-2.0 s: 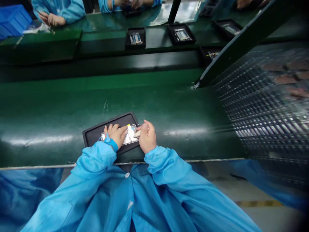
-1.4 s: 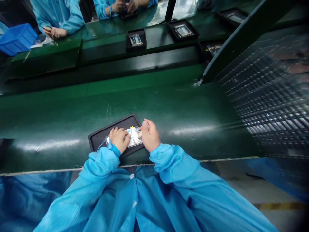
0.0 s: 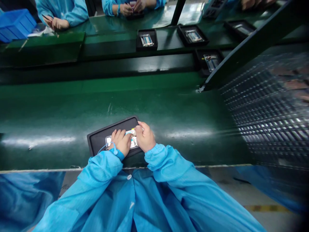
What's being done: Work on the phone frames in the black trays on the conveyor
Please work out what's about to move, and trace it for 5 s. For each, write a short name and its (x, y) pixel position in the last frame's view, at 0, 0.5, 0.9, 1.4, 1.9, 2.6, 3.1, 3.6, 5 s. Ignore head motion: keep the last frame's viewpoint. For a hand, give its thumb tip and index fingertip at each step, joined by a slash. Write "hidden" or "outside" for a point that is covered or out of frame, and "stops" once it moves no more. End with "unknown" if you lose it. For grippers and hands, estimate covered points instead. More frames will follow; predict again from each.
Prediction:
black tray with phone frame: (116, 138) (110, 141) (109, 147) (109, 144) (105, 147) (103, 142) (108, 150) (108, 153) (96, 142)
cream pointed stick tool: (138, 130) (139, 131) (140, 133) (139, 133) (137, 134) (136, 134) (136, 134) (154, 138) hidden
left hand: (130, 137)/(131, 135) (131, 139)/(132, 136) (130, 137)/(132, 135) (131, 136)/(130, 135) (134, 140)/(134, 138) (135, 142)/(135, 139) unknown
right hand: (137, 127)/(136, 122) (130, 132)/(128, 130) (145, 124)/(145, 121) (143, 124)/(144, 121) (140, 128)/(141, 124) (133, 132)/(132, 129) (137, 124)/(139, 121) (151, 127)/(152, 125) (127, 138)/(130, 133)

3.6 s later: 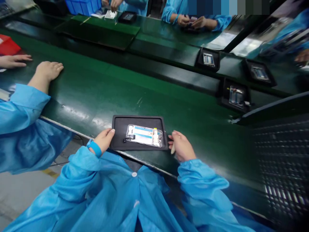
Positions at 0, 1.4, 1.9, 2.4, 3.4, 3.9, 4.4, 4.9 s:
black tray with phone frame: (139, 133) (117, 122) (84, 109) (9, 89) stops
cream pointed stick tool: (171, 142) hidden (157, 139) stops
left hand: (113, 129)/(114, 129) (90, 129)/(90, 125) (72, 123)/(71, 125) (83, 115)/(83, 119) (86, 132)/(86, 129) unknown
right hand: (173, 131)/(172, 131) (147, 131)/(148, 129) (151, 136)/(152, 134) stops

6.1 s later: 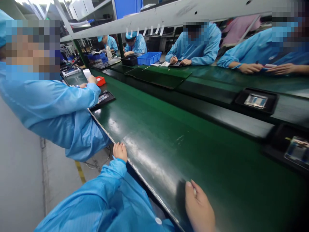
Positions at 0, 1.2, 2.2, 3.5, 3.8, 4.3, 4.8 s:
black tray with phone frame: (295, 150) (295, 150) (203, 177) (174, 169) stops
cream pointed stick tool: (195, 191) hidden hidden hidden hidden (198, 198) (194, 192)
left hand: (123, 145)/(123, 143) (178, 146)/(169, 138) (169, 157)/(164, 152) (178, 188)/(180, 187) (176, 185)/(179, 185) (178, 183)/(177, 184) (176, 183)/(176, 185)
right hand: (188, 183)/(188, 182) outside (159, 177)/(158, 176) (182, 188)/(177, 193) (183, 188)/(178, 192) (216, 193)/(207, 184) (207, 194)/(200, 184)

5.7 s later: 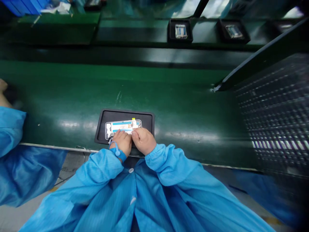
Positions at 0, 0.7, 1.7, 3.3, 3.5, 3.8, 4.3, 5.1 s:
black tray with phone frame: (125, 130) (125, 129) (125, 130) (124, 131) (123, 131) (123, 132) (129, 133) (75, 95)
cream pointed stick tool: (138, 133) (139, 127) (136, 122) (135, 122) (136, 122) (138, 122) (150, 123) (161, 127)
left hand: (130, 137)/(131, 139) (127, 127)/(128, 127) (129, 128)/(130, 125) (105, 112)/(108, 111) (100, 123)/(102, 123) (111, 143)/(111, 140) (98, 137)/(92, 134) (60, 108)/(70, 114)
right hand: (133, 130)/(131, 130) (141, 122)/(140, 119) (139, 115)/(138, 111) (142, 111)/(142, 110) (143, 111)/(143, 110) (145, 111)/(145, 110) (158, 110)/(157, 110) (167, 115)/(166, 117)

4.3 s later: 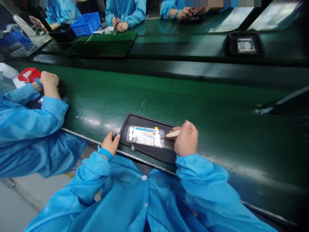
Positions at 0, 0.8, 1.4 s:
black tray with phone frame: (147, 138) (108, 95) (89, 90)
cream pointed stick tool: (174, 133) (184, 140) (180, 140)
left hand: (119, 135)/(114, 132) (96, 104)/(101, 110) (124, 128)/(123, 125)
right hand: (186, 121)/(183, 121) (195, 129)/(192, 131) (185, 128)/(185, 130)

